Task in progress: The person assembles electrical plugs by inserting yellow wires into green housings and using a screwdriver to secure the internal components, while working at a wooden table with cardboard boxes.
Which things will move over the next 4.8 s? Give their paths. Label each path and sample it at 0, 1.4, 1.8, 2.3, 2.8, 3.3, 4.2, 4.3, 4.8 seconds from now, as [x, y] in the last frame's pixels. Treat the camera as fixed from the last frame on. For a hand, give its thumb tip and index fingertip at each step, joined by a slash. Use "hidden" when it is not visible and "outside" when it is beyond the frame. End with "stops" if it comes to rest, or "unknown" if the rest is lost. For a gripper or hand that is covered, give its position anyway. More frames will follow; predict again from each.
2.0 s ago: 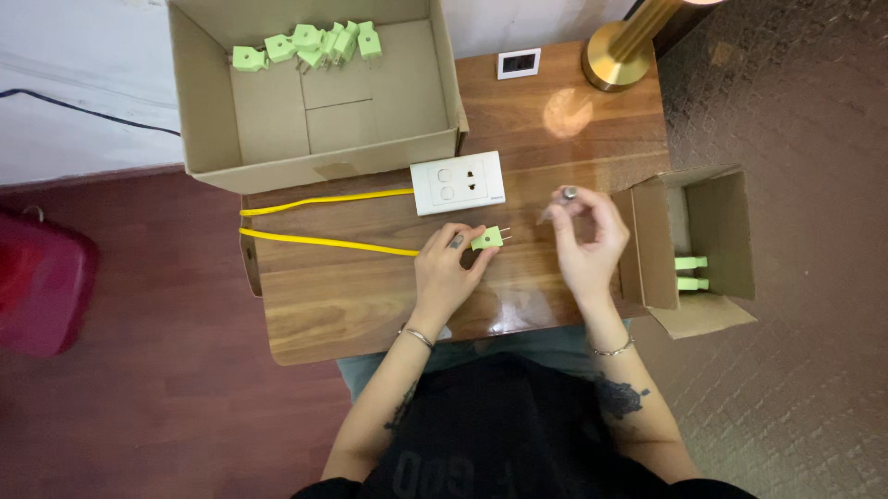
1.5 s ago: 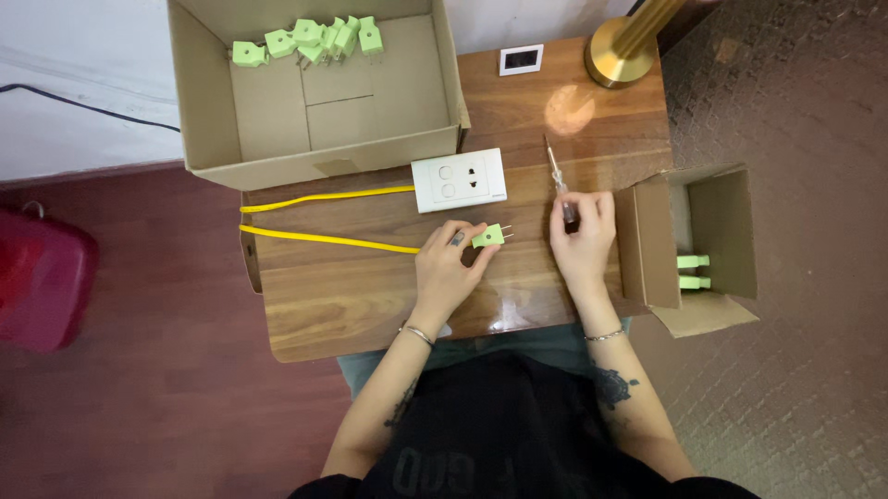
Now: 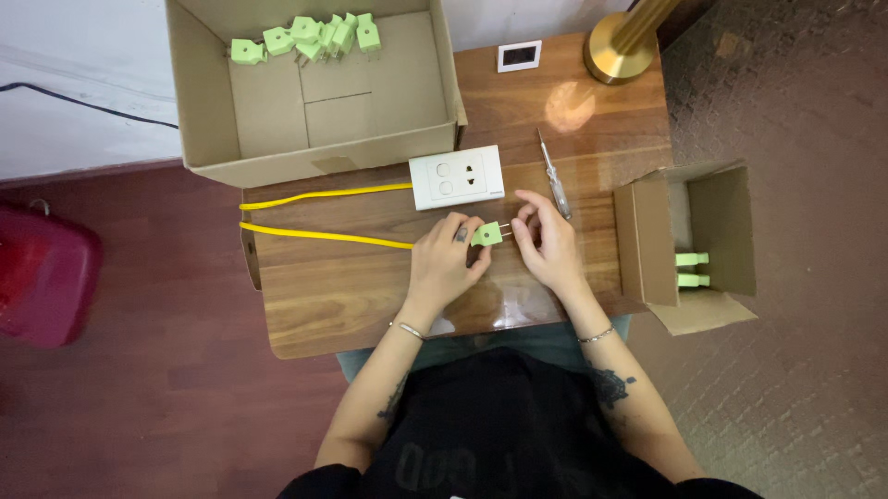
green plug cover: [487, 234] [486, 245] [486, 244] [486, 243] [486, 243] [500, 219] [494, 218] [492, 217] [497, 210]
metal plug prong: [505, 225] [506, 239] stops
metal plug prong: [506, 233] [506, 248] stops
left hand: [485, 248]/[480, 226] [463, 255]/[462, 250] stops
right hand: [518, 220]/[517, 194] [489, 257]/[491, 235] [488, 255]/[491, 234] [487, 254]/[489, 232] [488, 255]/[488, 232] [503, 229]/[504, 206] [506, 223]/[496, 218] stops

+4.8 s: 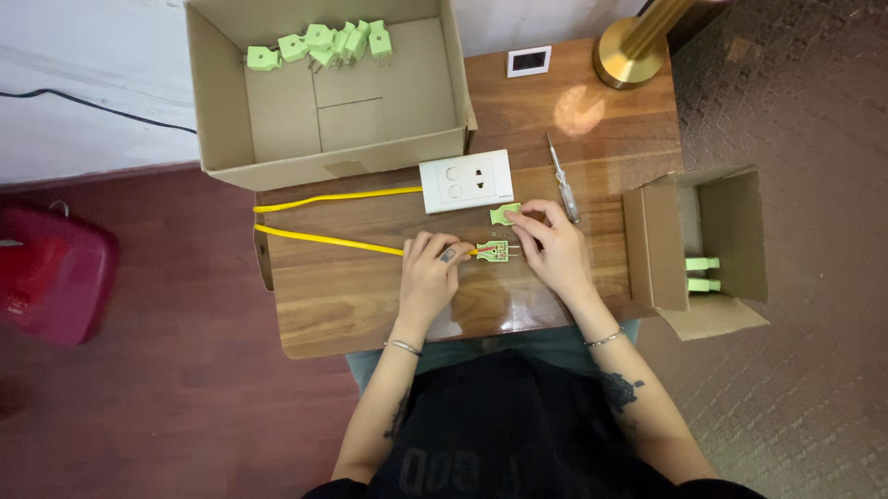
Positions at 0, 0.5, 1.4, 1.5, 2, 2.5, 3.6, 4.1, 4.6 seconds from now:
metal plug prong: [512, 247] [512, 247] [510, 245] [509, 245] [512, 238] [520, 230] stops
metal plug prong: [512, 255] [512, 255] [512, 255] [512, 255] [512, 255] [512, 255] [510, 254] [518, 241] [520, 236]
right hand: [517, 226]/[508, 217] [520, 227]/[509, 214] [515, 247]/[515, 245] [514, 246]/[514, 245] [523, 241]/[519, 240] [529, 234]/[527, 233] [517, 259]/[515, 257] [526, 246]/[529, 248] [527, 243]/[528, 242]

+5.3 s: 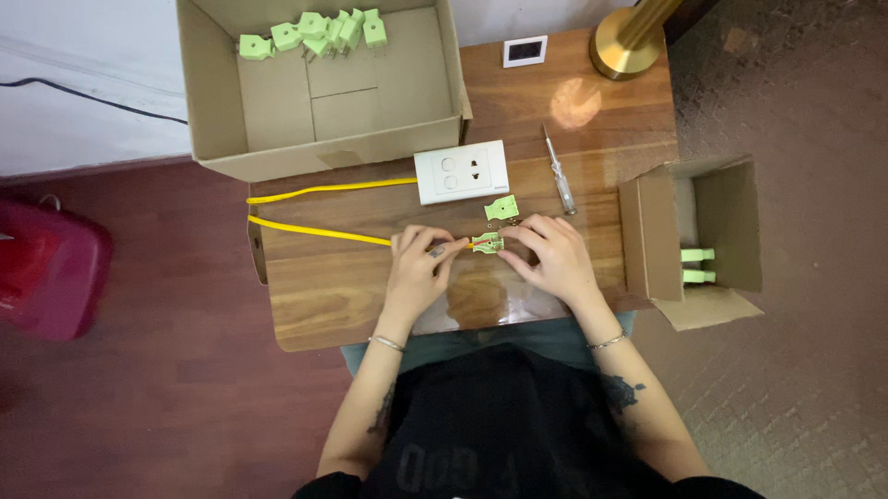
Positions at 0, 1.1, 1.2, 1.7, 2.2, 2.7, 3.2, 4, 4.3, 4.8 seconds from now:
left hand: [456, 252]/[468, 246] [454, 225]/[469, 219] [458, 221]/[471, 213] [443, 216]/[449, 212] [442, 217]/[444, 214] [441, 218]/[442, 214] [480, 249]/[476, 235] [487, 257]/[482, 235] stops
right hand: [502, 253]/[503, 236] [499, 251]/[500, 237] [500, 252]/[501, 237] [501, 250]/[500, 236] [500, 250]/[500, 236] [500, 250]/[501, 236] [503, 248]/[502, 232] [519, 232]/[519, 229] stops

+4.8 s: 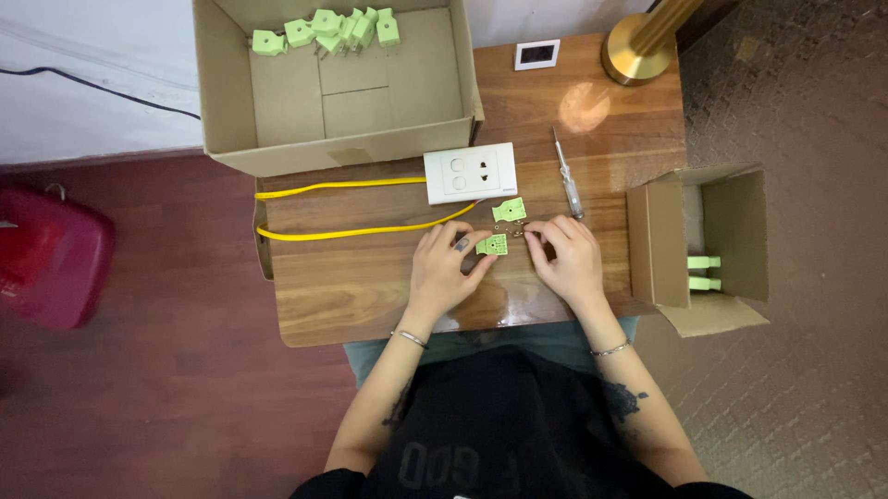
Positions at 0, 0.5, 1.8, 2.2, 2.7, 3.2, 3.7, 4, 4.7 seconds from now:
metal plug prong: [520, 225] [520, 225] [520, 225] [520, 225] [520, 225] [525, 222] [523, 226] [511, 241] [509, 240]
metal plug prong: [520, 234] [523, 233] [506, 248] stops
right hand: [529, 235]/[526, 232] [530, 234]/[529, 231] [514, 249]/[516, 247] [511, 252]/[509, 247] [512, 249]/[508, 244] [535, 226]/[534, 222] [533, 231]/[533, 231] [518, 241]/[520, 241] [517, 241]/[517, 241]

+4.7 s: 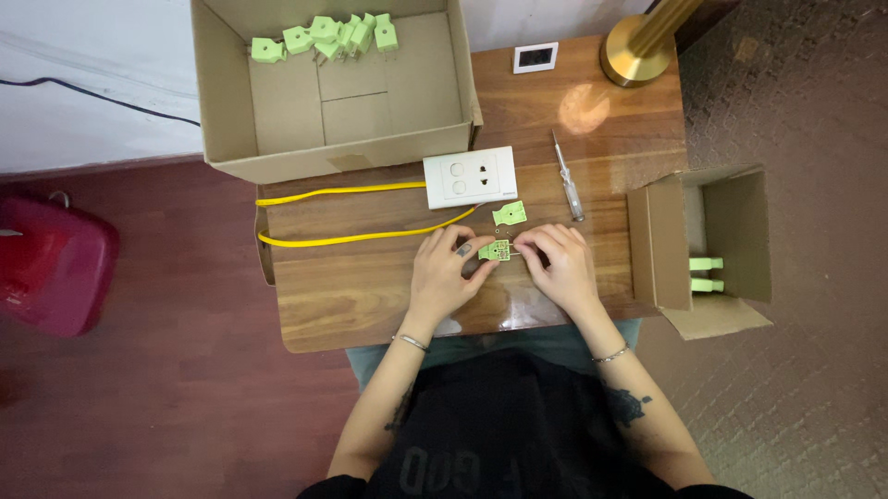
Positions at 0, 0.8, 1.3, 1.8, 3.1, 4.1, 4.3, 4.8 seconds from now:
green plug cover: [511, 213] [511, 213] [512, 213] [518, 216] [533, 222] [514, 234] [502, 248] [496, 250]
right hand: [517, 245]/[518, 245] [514, 250]/[511, 249] [536, 231]/[526, 222] [527, 232]/[521, 218] [532, 227]/[536, 212] [511, 248]/[519, 226] [502, 261]/[505, 238] [499, 261]/[498, 239]

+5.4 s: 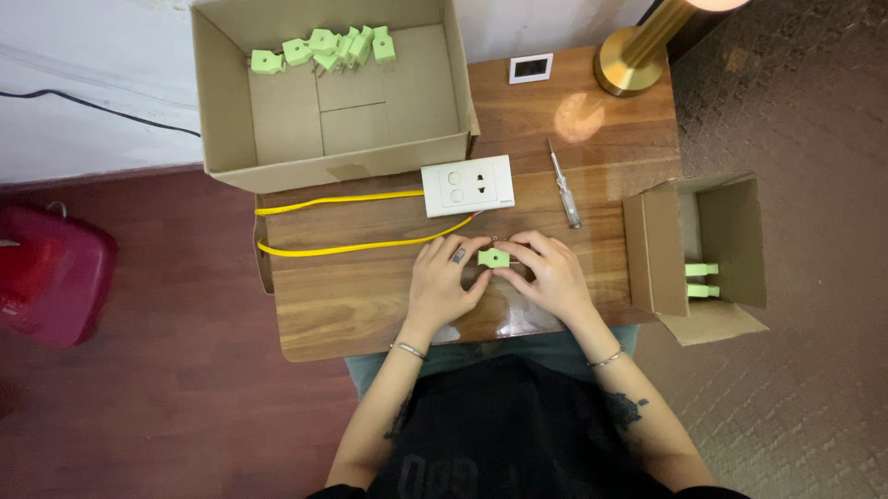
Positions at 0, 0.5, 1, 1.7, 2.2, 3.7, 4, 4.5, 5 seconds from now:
left hand: [488, 275]/[490, 243] [489, 269]/[487, 249] [489, 265]/[485, 256] [490, 272]/[484, 259] [485, 264]/[487, 243] [490, 261]/[492, 257] [493, 261]/[493, 255] outside [439, 487]/[472, 473]

